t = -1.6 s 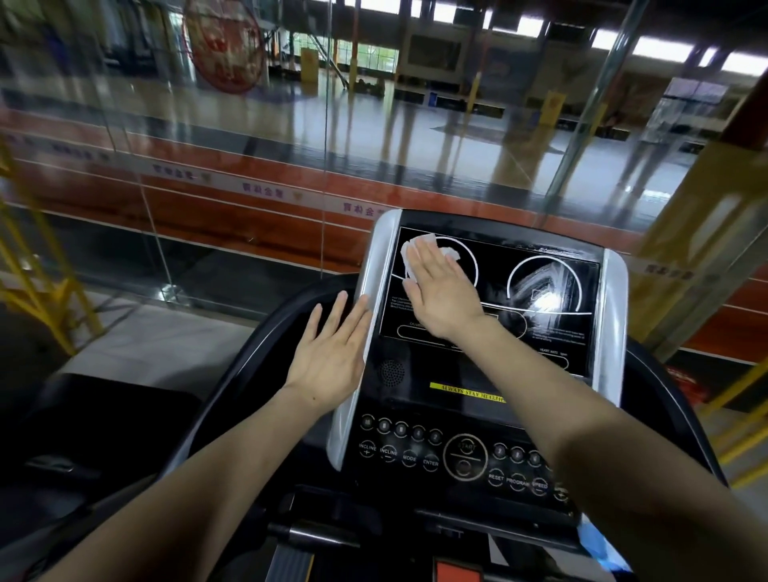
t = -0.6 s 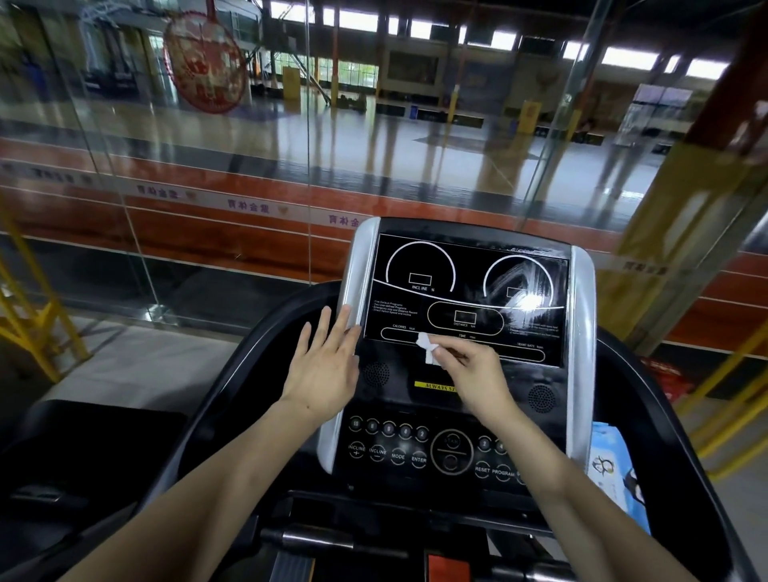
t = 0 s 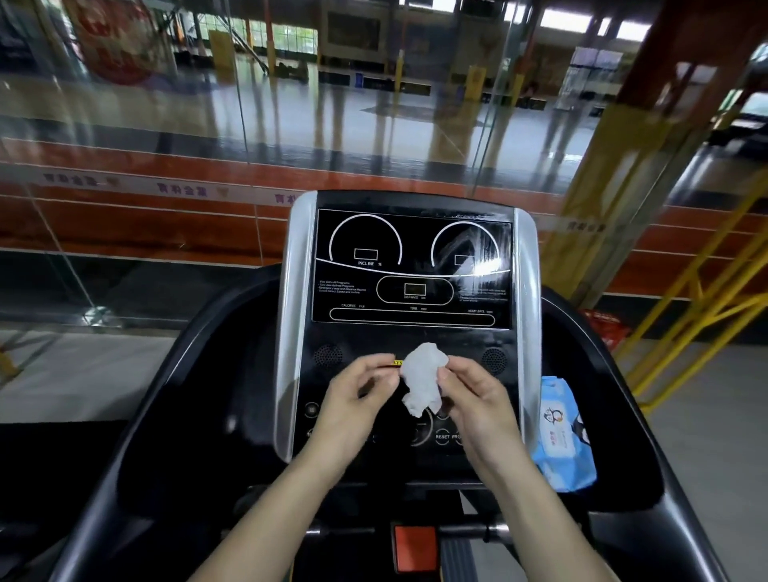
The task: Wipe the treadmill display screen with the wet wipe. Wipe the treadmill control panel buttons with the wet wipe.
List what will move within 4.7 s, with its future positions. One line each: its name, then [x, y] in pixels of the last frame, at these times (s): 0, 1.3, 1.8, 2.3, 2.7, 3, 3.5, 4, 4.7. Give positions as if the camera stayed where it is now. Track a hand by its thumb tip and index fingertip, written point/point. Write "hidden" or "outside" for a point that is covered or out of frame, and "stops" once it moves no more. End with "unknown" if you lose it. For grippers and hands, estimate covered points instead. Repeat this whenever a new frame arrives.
white wet wipe: [422, 377] [409, 406] [411, 421] [411, 451] [413, 451] [439, 443] [488, 459] [505, 450] [532, 459]
left hand: [394, 377]/[396, 357] [396, 402]/[404, 405] [364, 386]/[372, 393] [373, 392]/[379, 392] [379, 401]/[381, 389] [439, 437]/[434, 427] [476, 438]/[482, 438] [487, 433]/[493, 435] [503, 436]/[517, 432]
right hand: [439, 370]/[430, 363] [424, 401]/[413, 401] [443, 398]/[432, 399] [409, 430]/[416, 406] [414, 431]/[406, 422] [444, 421]/[448, 421] [495, 440]/[487, 432] [510, 441]/[512, 434] [531, 445]/[532, 433]

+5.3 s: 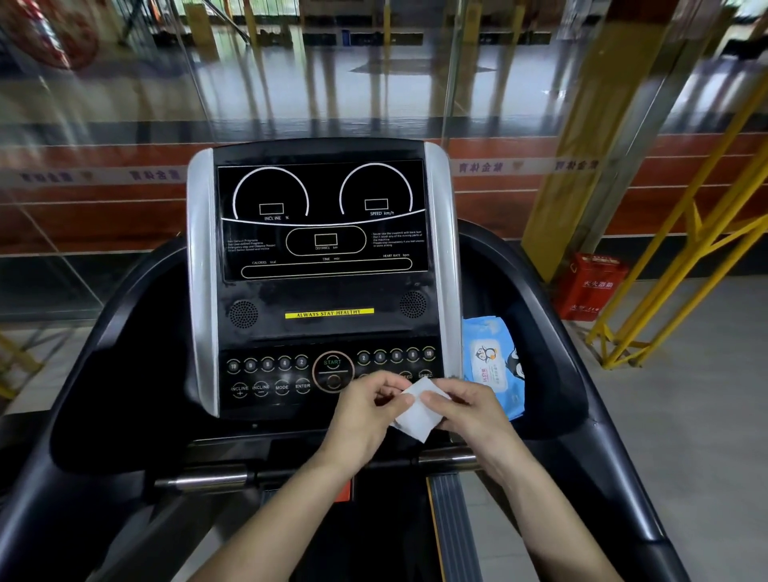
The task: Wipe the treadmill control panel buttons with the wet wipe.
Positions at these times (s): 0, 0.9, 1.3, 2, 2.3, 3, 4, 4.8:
white wet wipe: [420, 409] [429, 364] [429, 346] [421, 371] [417, 382] [427, 358] [373, 368] [427, 390]
left hand: [410, 399]/[413, 392] [364, 378]/[351, 331] [356, 388]/[352, 331] [357, 386]/[351, 331] [354, 380]/[346, 334] [323, 384]/[314, 335] [302, 390]/[293, 341] [320, 393]/[311, 346]
right hand: [422, 394]/[417, 387] [414, 397]/[428, 353] [407, 379]/[429, 338] [400, 405]/[415, 362] [396, 417]/[410, 374] [402, 385]/[426, 349] [353, 398]/[363, 358] [414, 418]/[424, 381]

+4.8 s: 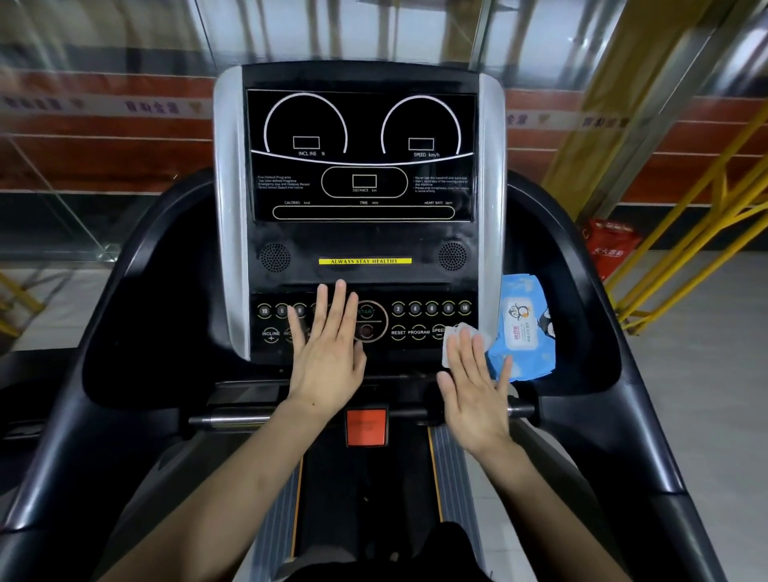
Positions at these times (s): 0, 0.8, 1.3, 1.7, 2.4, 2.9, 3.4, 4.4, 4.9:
white wet wipe: [463, 344] [428, 309] [396, 310] [336, 311] [360, 312] [307, 309] [285, 308] [277, 317] [333, 341]
left hand: [354, 342]/[347, 294] [350, 335]/[341, 287] [309, 338]/[298, 291] [276, 352]/[265, 304] [238, 353]/[224, 305] [224, 355]/[221, 307] [226, 355]/[219, 307] [224, 360]/[219, 307] [232, 365]/[226, 313]
right hand: [450, 371]/[459, 336] [411, 340]/[422, 299] [378, 342]/[389, 301] [317, 345]/[329, 304] [337, 339]/[355, 302] [284, 340]/[295, 300] [264, 342]/[273, 298] [274, 353]/[266, 312] [312, 373]/[327, 330]

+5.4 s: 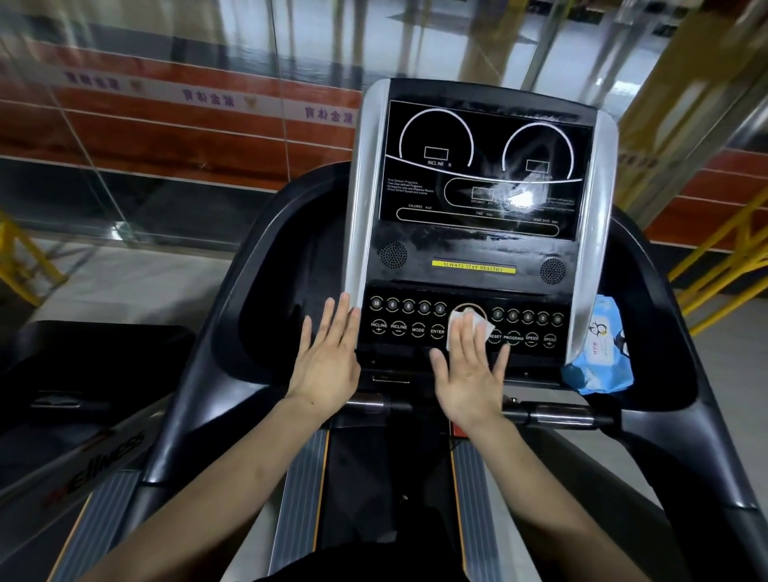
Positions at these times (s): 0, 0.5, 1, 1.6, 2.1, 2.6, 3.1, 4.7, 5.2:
white wet wipe: [469, 329] [421, 320] [400, 310] [407, 326] [412, 356] [416, 342] [414, 347] [551, 306] [557, 305]
left hand: [350, 353]/[349, 304] [341, 350]/[341, 302] [340, 351]/[340, 301] [345, 346]/[340, 302] [397, 335]/[404, 320] [396, 332]/[403, 329] [391, 329]/[404, 330] [455, 324]/[458, 282] [449, 329]/[456, 283]
right hand: [442, 350]/[464, 317] [397, 352]/[408, 310] [407, 335]/[395, 307] [414, 356]/[401, 342] [417, 337]/[411, 329] [423, 344]/[420, 330] [434, 345]/[417, 337] [549, 311]/[546, 319] [553, 303]/[553, 318]

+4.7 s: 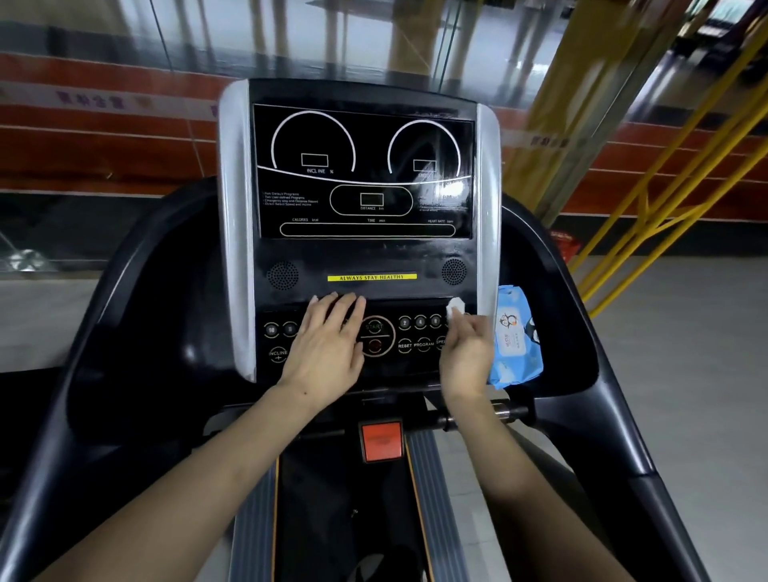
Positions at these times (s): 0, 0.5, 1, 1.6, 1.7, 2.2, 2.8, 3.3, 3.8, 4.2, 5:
white wet wipe: [455, 308] [460, 307] [443, 309] [380, 332] [432, 324] [440, 343] [469, 345] [427, 339] [402, 349] [397, 358] [304, 333]
left hand: [356, 342]/[355, 297] [351, 347]/[353, 298] [345, 354]/[344, 300] [345, 358]/[348, 305] [345, 358]/[348, 305] [341, 362]/[347, 307] [344, 362]/[349, 312] [312, 372]/[312, 321] [278, 388]/[271, 336] [273, 394]/[262, 341] [260, 385]/[246, 331]
right hand: [452, 314]/[452, 321] [454, 306]/[458, 320] [433, 319]/[432, 317] [397, 359]/[385, 339] [446, 350]/[434, 331] [440, 358]/[437, 351] [475, 366]/[466, 362] [422, 356]/[414, 363] [402, 366]/[396, 364] [399, 368]/[398, 377] [312, 351]/[304, 343]

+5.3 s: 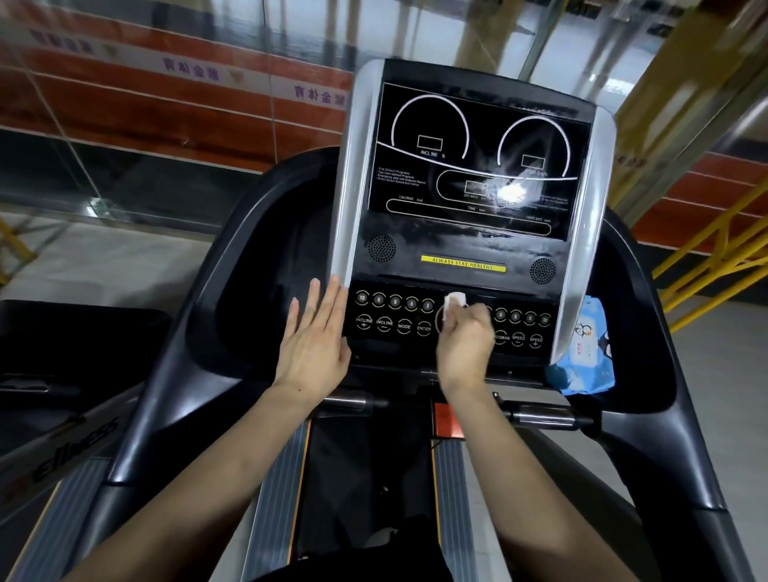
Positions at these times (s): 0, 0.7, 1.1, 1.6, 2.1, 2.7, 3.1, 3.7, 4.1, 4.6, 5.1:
white wet wipe: [455, 302] [357, 286] [392, 286] [396, 327] [415, 334] [359, 332] [433, 339] [412, 313] [453, 309] [462, 317] [414, 370]
left hand: [339, 339]/[335, 285] [318, 334]/[326, 283] [322, 336]/[325, 286] [314, 343]/[321, 292] [317, 346]/[321, 296] [311, 355]/[319, 302] [332, 354]/[335, 300] [334, 347]/[332, 293] [337, 346]/[336, 294] [345, 351]/[345, 305] [342, 420]/[335, 368]
right hand: [455, 312]/[452, 313] [364, 309]/[359, 300] [403, 309]/[391, 294] [402, 347]/[398, 329] [417, 345]/[417, 339] [362, 347]/[359, 340] [435, 346]/[433, 353] [412, 318]/[407, 322] [451, 319]/[449, 321] [466, 325]/[461, 331] [421, 386]/[414, 378]

